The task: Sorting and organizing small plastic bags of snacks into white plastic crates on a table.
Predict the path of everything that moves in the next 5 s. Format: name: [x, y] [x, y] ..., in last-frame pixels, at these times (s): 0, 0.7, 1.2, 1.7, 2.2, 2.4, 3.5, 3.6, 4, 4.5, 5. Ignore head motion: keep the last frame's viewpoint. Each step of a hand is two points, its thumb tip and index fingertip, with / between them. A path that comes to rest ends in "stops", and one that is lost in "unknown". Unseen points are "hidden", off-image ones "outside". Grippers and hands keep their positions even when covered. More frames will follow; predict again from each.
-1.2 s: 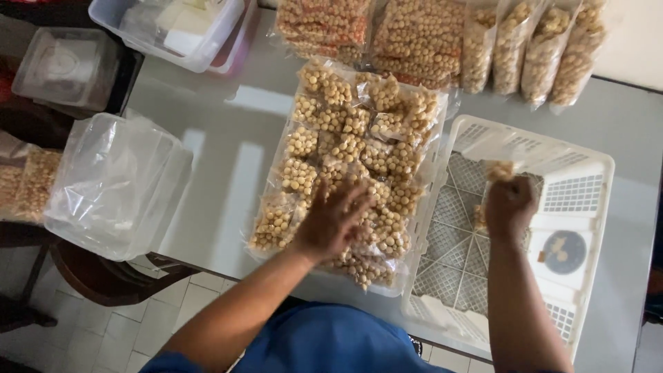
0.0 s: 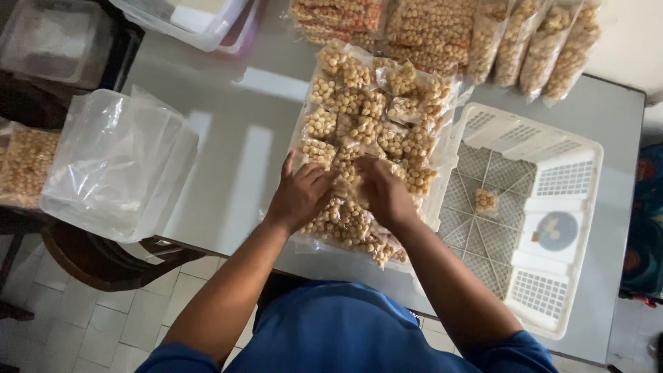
empty white plastic crate: [510, 216] [510, 216] [510, 216] [510, 216] [503, 227] [524, 235] [163, 73] [156, 87] [171, 103] [236, 114] [351, 156]
white crate filled with snack bags: [368, 153] [368, 153] [368, 153] [368, 153] [368, 153] [368, 153] [368, 153] [368, 153] [366, 156] [390, 171] [490, 211]
small bag of round snacks: [352, 176] [385, 175] hidden hidden hidden hidden hidden hidden hidden hidden hidden
small bag of round snacks: [486, 201] [482, 202] [461, 180] hidden hidden hidden hidden hidden hidden hidden hidden
left hand: [334, 189]/[339, 173] [382, 227]/[396, 207] [362, 214]/[371, 188] [306, 197]/[290, 164] [280, 159]/[290, 151] [283, 160]/[292, 148] [98, 177]/[81, 144] [91, 186]/[85, 167] [109, 196]/[104, 180] [154, 187]/[153, 174] [275, 207]/[276, 190]
right hand: [363, 181]/[356, 166] [472, 210]/[494, 182] [455, 191]/[453, 169] [451, 221]/[456, 207] [537, 321]/[533, 326] [543, 352]/[570, 337] [351, 171]/[341, 159] [405, 161]/[403, 152] [427, 209]/[422, 220] [456, 217]/[462, 234] [548, 260]/[549, 278]

